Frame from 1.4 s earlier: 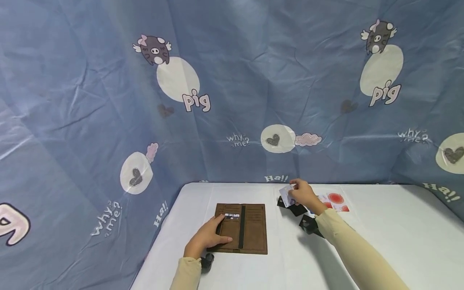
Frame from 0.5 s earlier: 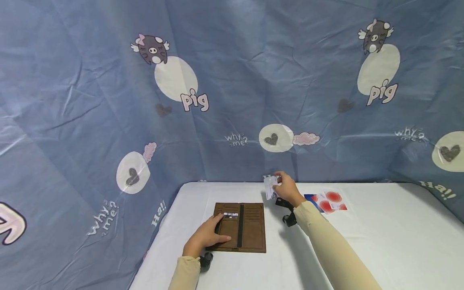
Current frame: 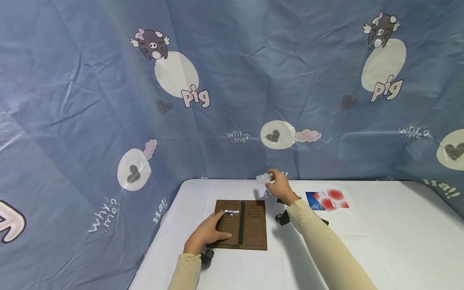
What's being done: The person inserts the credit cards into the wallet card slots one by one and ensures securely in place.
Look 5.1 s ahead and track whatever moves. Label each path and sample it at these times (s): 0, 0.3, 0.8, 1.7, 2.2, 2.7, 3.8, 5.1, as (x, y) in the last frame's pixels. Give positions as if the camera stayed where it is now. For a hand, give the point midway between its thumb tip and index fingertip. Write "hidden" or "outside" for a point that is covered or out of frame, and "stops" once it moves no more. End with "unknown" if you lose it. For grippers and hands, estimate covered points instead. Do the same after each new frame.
white patterned credit card: (263, 185) (258, 187) (249, 192) (238, 198) (234, 200) (236, 197) (232, 201) (233, 202)
right hand: (262, 178) (257, 179) (247, 185) (236, 192) (233, 193) (235, 191) (231, 195) (231, 199)

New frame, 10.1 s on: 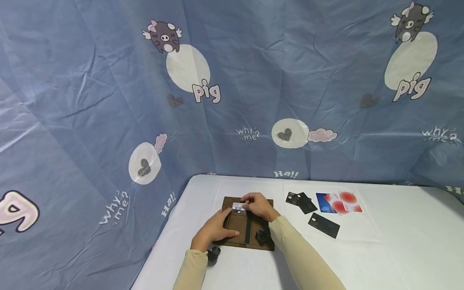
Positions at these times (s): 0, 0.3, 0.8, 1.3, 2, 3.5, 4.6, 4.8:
right hand: (237, 204) (236, 204) (237, 203) (238, 202) (237, 203) (298, 188) (334, 193) (331, 198)

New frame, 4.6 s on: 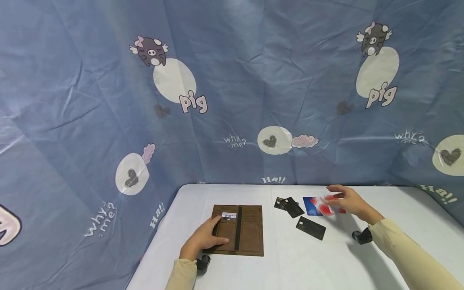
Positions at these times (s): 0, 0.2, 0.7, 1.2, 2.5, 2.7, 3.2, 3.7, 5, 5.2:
black credit card: (311, 228) (311, 228) (311, 228) (311, 228) (311, 226) (311, 226) (307, 221) (294, 206) (264, 195) (260, 193)
right hand: (319, 196) (316, 200) (306, 214) (303, 223) (302, 226) (299, 224) (296, 220) (285, 209) (258, 190) (256, 187)

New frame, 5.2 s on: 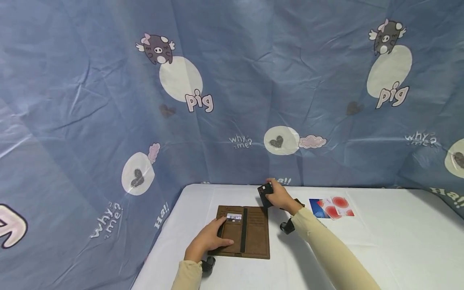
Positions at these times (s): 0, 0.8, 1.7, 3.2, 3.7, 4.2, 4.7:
black credit card: (266, 194) (252, 196) (237, 200) stops
right hand: (262, 188) (249, 189) (233, 195) (232, 198) (231, 198) (232, 199) (233, 201)

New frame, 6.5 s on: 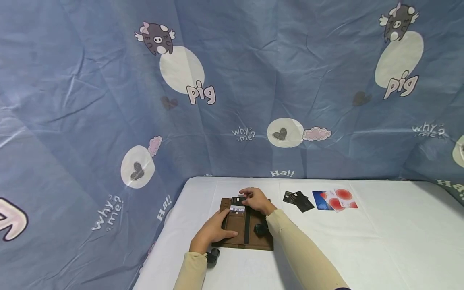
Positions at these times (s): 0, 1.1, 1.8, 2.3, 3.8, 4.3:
right hand: (236, 198) (235, 201) (234, 202) (235, 202) (237, 200) (270, 197)

